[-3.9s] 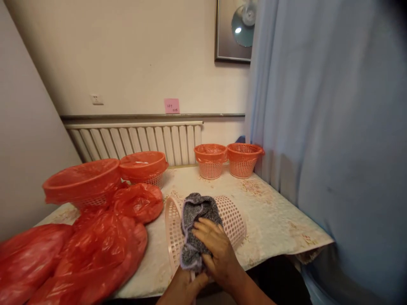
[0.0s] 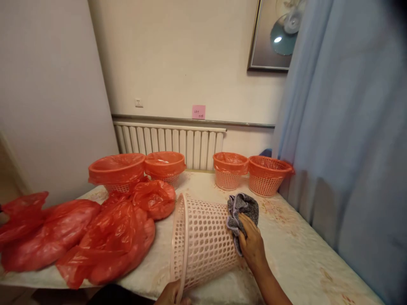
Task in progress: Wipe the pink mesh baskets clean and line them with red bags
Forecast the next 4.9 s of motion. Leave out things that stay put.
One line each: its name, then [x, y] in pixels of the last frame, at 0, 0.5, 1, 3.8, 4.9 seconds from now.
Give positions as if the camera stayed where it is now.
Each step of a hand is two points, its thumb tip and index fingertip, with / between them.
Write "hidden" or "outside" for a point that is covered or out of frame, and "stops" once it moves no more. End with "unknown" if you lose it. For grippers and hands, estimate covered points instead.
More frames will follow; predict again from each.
pink mesh basket: [209, 238] [212, 238] [216, 238] [214, 230] [218, 236]
gray cloth with purple trim: [244, 216] [245, 218] [212, 237] [228, 229] [222, 232]
right hand: [241, 229]/[236, 216] [245, 235]/[239, 220] [215, 268]/[201, 251] [233, 257]/[221, 241] [226, 264]/[213, 241]

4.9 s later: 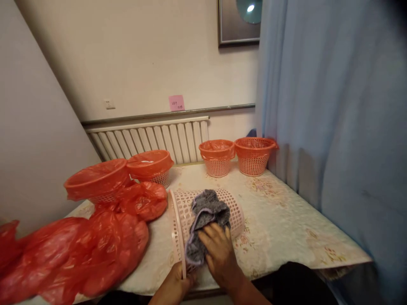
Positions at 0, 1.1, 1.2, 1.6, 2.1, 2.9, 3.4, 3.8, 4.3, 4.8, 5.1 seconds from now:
gray cloth with purple trim: [207, 221] [188, 235] [186, 229] [190, 203] [236, 198] [186, 223] [212, 205] [234, 210] [190, 229] [214, 206] [241, 212]
left hand: [200, 273]/[204, 258] [188, 260]/[191, 252] [190, 263]/[194, 255] [185, 259]/[193, 249] [188, 264]/[195, 255] [187, 262]/[192, 258] [182, 260]/[188, 251] [182, 263]/[189, 256] [184, 261]/[190, 253] [182, 254]/[189, 245] [184, 254]/[189, 247]
right hand: [214, 251]/[198, 233] [188, 272]/[173, 246] [185, 260]/[172, 235] [189, 222]/[178, 207] [234, 209]/[228, 193] [188, 254]/[173, 229] [213, 221]/[204, 205] [231, 224]/[225, 208] [192, 257]/[177, 239] [215, 226]/[204, 208] [236, 228]/[231, 210]

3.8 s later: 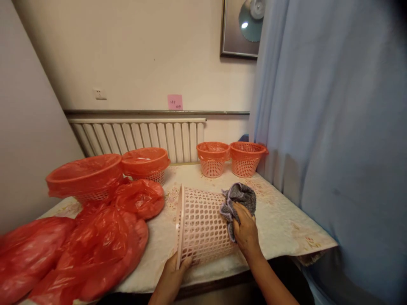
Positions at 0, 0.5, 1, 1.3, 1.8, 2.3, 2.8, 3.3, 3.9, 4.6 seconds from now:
gray cloth with purple trim: [239, 205] [203, 221] [221, 202] [244, 207] [199, 220] [248, 212] [196, 225] [196, 221] [199, 222] [244, 214]
left hand: [193, 255]/[197, 250] [195, 252]/[198, 246] [194, 246]/[197, 239] [196, 246]/[198, 241] [191, 242]/[192, 237] [196, 243]/[198, 241] [193, 239]/[195, 236] [194, 236]/[195, 231] [196, 246]/[199, 244] [199, 254]/[201, 242]
right hand: [237, 217]/[231, 203] [206, 247]/[192, 231] [222, 219]/[212, 204] [241, 221]/[236, 205] [199, 250]/[186, 228] [245, 226]/[239, 209] [197, 256]/[185, 236] [198, 252]/[185, 231] [203, 254]/[189, 234] [241, 230]/[235, 216]

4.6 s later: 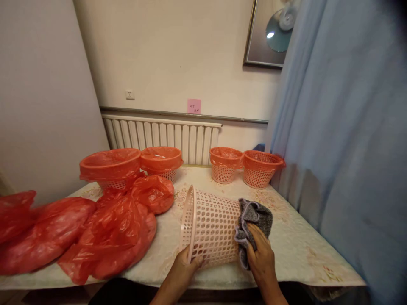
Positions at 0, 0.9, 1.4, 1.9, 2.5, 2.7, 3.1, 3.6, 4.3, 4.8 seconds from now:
gray cloth with purple trim: [254, 225] [208, 212] [251, 217] [204, 229] [241, 215] [250, 220] [250, 220] [250, 220] [250, 221] [220, 221]
right hand: [249, 240]/[245, 225] [208, 233]/[198, 215] [248, 232]/[242, 216] [206, 260]/[196, 240] [240, 233]/[233, 214] [247, 237]/[241, 218] [247, 237]/[241, 219] [246, 237]/[240, 219] [245, 237]/[240, 220] [221, 245]/[210, 227]

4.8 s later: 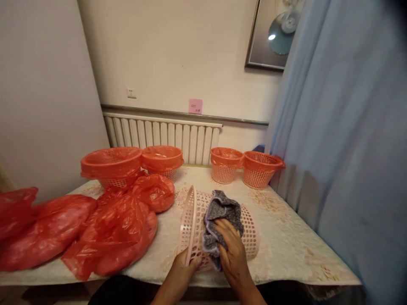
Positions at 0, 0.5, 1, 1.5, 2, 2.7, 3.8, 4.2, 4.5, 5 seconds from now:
pink mesh basket: [218, 229] [221, 227] [218, 227] [218, 225] [217, 224] [213, 222] [205, 214] [204, 210] [205, 207] [203, 209]
gray cloth with purple trim: [222, 220] [213, 216] [253, 220] [200, 220] [255, 217] [218, 222] [203, 210] [201, 201] [220, 196] [220, 203]
left hand: [205, 254]/[208, 247] [204, 249]/[207, 245] [205, 249]/[207, 243] [200, 242]/[202, 237] [206, 250]/[209, 244] [209, 258]/[214, 242] [194, 240]/[196, 250] [191, 237]/[192, 246] [190, 236]/[191, 242] [192, 239]/[188, 249]
right hand: [222, 243]/[212, 225] [217, 240]/[204, 219] [251, 237]/[245, 219] [203, 254]/[190, 229] [251, 235]/[245, 215] [220, 251]/[209, 231] [202, 225]/[199, 211] [200, 217]/[194, 201] [219, 211]/[215, 198] [218, 218]/[215, 204]

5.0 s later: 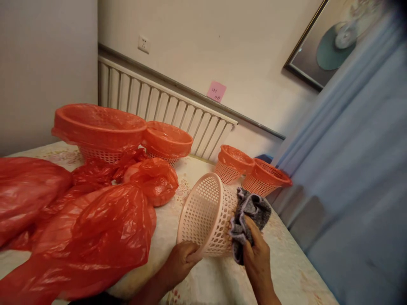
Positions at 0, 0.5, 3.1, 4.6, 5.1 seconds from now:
gray cloth with purple trim: [249, 219] [233, 216] [257, 218] [260, 223] [235, 200]
right hand: [245, 238]/[242, 218] [233, 247]/[226, 222] [252, 236]/[251, 218] [253, 237]/[252, 221] [233, 222]/[228, 202]

